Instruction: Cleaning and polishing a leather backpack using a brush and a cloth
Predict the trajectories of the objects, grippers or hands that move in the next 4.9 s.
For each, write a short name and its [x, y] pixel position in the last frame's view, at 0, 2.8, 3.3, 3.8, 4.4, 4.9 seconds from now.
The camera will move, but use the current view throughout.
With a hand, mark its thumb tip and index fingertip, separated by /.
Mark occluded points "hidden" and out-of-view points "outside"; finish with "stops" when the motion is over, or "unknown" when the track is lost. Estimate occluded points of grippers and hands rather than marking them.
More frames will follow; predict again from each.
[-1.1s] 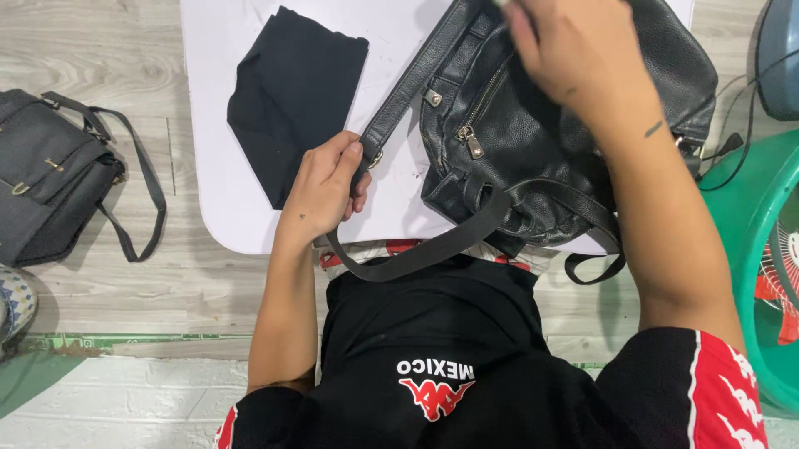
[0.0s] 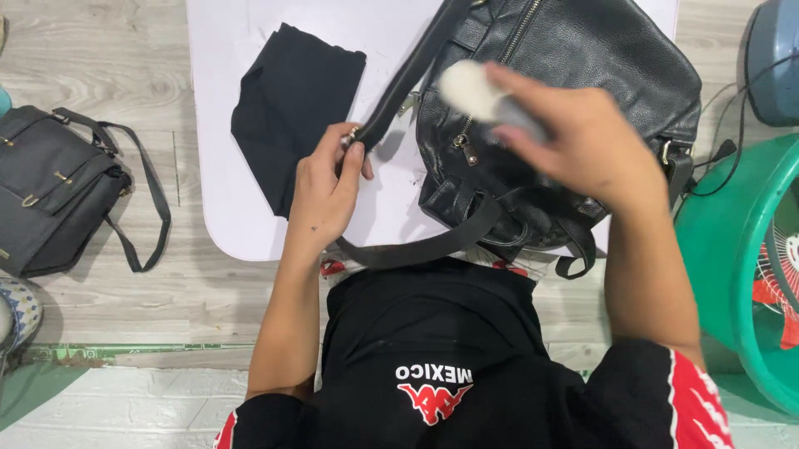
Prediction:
white cleaning brush: [489, 100] [690, 17] [664, 24] [625, 36] [541, 95] [493, 148]
left hand: [360, 145]/[369, 135] [487, 217]/[485, 206] [472, 267]/[447, 258] [459, 237]/[466, 218] [445, 202]/[449, 208] [442, 214]/[457, 205]
right hand: [505, 135]/[491, 75] [593, 32]/[599, 44] unknown

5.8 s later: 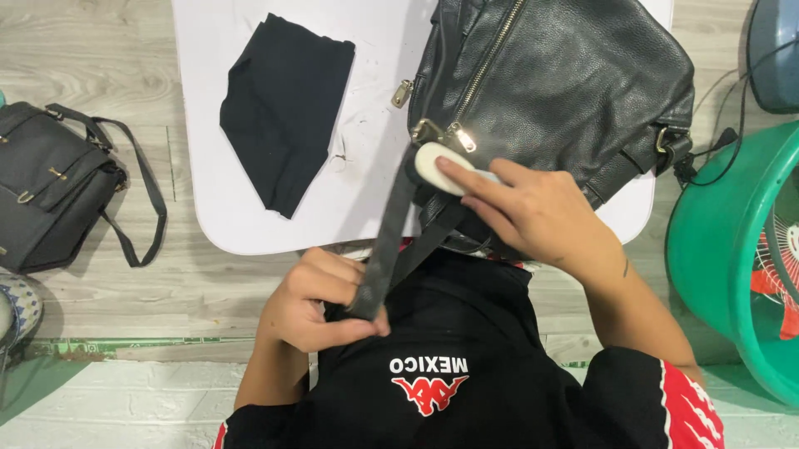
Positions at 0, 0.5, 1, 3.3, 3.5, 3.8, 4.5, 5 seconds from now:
black leather backpack: [549, 106] [541, 104] [538, 101] [501, 137] [490, 138] [502, 139] [478, 152] [478, 148]
white cleaning brush: [449, 171] [381, 187] [375, 176] hidden hidden [595, 352] [553, 108] [537, 88]
left hand: [384, 329]/[383, 330] [334, 272]/[347, 287] [333, 253]/[334, 280] [512, 196]/[536, 153] [499, 206]/[507, 153] [463, 169]/[489, 150] [410, 228]/[426, 209] [462, 237]/[470, 216]
right hand: [470, 199]/[441, 169] [412, 211]/[376, 184] [400, 210]/[366, 181] unknown

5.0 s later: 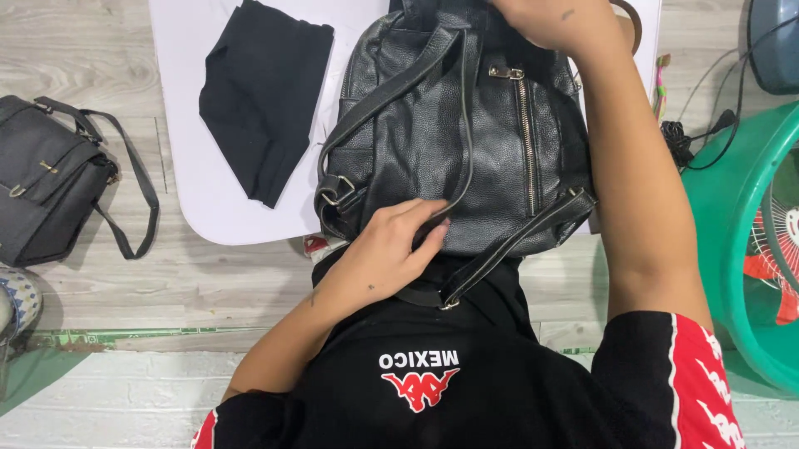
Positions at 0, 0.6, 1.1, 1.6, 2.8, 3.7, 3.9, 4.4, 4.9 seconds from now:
white cleaning brush: [519, 67] [502, 46] [457, 160] [453, 139] [463, 77] [466, 73] [446, 153] [468, 166] [462, 125]
left hand: [444, 223]/[453, 201] [446, 191]/[452, 176] [442, 200]/[449, 216] [441, 201]/[447, 221] [442, 197]/[445, 217] [442, 196]/[448, 217] [441, 201]/[448, 221] stops

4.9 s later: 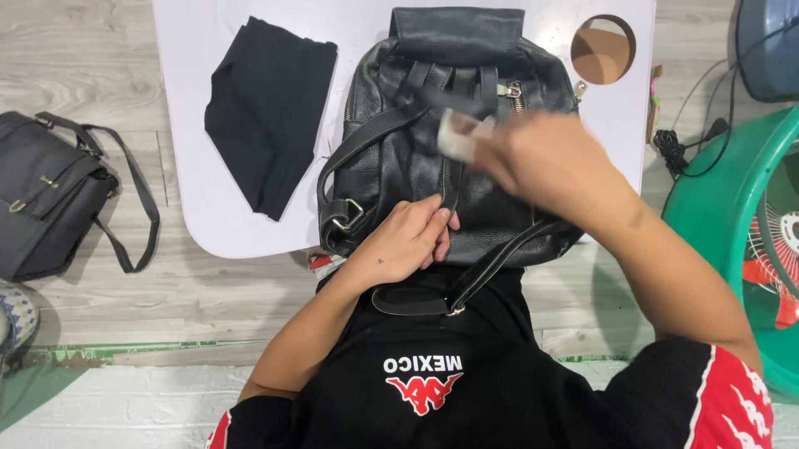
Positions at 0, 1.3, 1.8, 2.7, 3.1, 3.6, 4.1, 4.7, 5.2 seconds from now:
white cleaning brush: [463, 136] [456, 173] [461, 108] [472, 78] [459, 137] [448, 151] [476, 89] [445, 180] [462, 118]
right hand: [473, 171]/[469, 156] [469, 190]/[456, 169] [469, 144]/[462, 126] [473, 119]/[468, 93] [472, 160]/[468, 144] [461, 169]/[452, 147] [483, 139]/[470, 98] [459, 198]/[445, 175] [475, 148]/[468, 127]

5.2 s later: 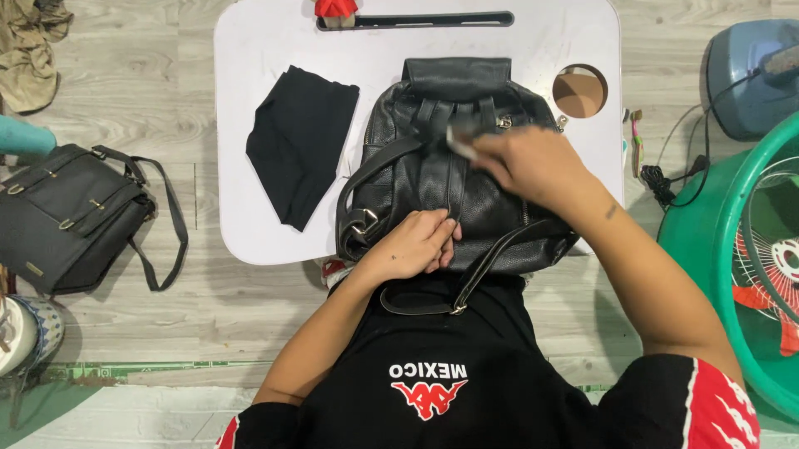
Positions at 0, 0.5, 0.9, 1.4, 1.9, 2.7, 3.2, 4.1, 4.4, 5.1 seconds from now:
black leather backpack: [458, 172] [457, 172] [458, 170] [457, 171] [457, 173] [462, 170] [463, 166] [463, 165] [465, 165] [469, 155]
white cleaning brush: [462, 143] [467, 126] [465, 130] [464, 136] [468, 152] [461, 153] [459, 153] [469, 173] [469, 187] [577, 167]
left hand: [452, 223]/[454, 245] [452, 222]/[456, 245] [451, 221]/[455, 243] [453, 223]/[454, 247] [457, 223]/[455, 251] [457, 220]/[456, 245] [456, 221]/[454, 247] [457, 224]/[453, 249] [456, 222]/[452, 248] [523, 241]/[532, 192]
right hand: [474, 166]/[468, 151] [472, 156]/[473, 147] [475, 156]/[468, 137] [472, 159]/[465, 143] [481, 173]/[469, 145] [482, 181]/[469, 161] [470, 186]/[460, 161] [475, 193]/[468, 173] [480, 214]/[469, 190] [576, 194]/[582, 158]

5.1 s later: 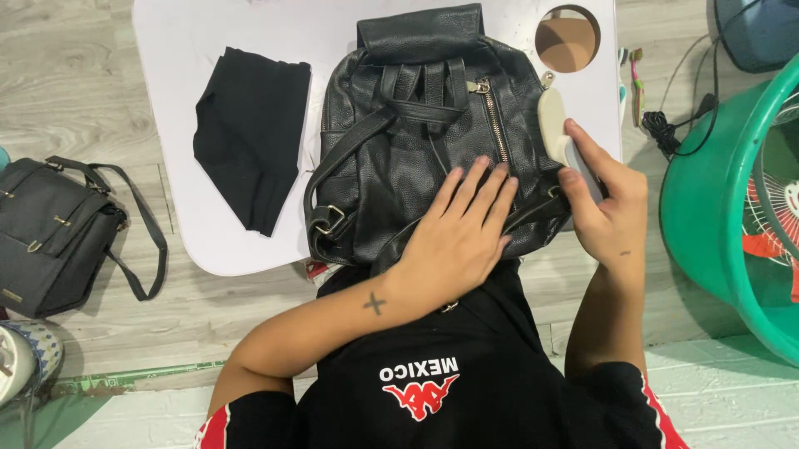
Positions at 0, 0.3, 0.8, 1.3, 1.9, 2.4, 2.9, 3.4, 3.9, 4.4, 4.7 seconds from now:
white cleaning brush: [562, 140] [548, 142] [553, 145] [683, 148] [513, 192] [699, 73] [715, 79] [460, 162] [529, 121] stops
black cloth: [252, 135] [252, 135] [252, 135] [252, 135] [252, 135] [252, 135] [252, 135] [260, 118] [443, 159] [442, 132] [449, 138]
left hand: [504, 231]/[511, 175] [506, 212]/[476, 142] [427, 208]/[443, 161] [554, 117]/[564, 46] [407, 155]/[418, 120] [317, 143]/[337, 104] [360, 188]/[367, 159] [266, 138]/[236, 98] [399, 197]/[412, 159] [443, 176]/[434, 145] [453, 165]/[450, 117]
right hand: [562, 172]/[566, 129] [547, 173]/[555, 128] [554, 175]/[565, 133] [675, 185]/[652, 144] [476, 226]/[501, 181] [642, 96]/[678, 117] [669, 106]/[708, 134] [472, 190]/[460, 148] [528, 153]/[535, 105] [534, 150]/[546, 105] [529, 151]/[539, 102]

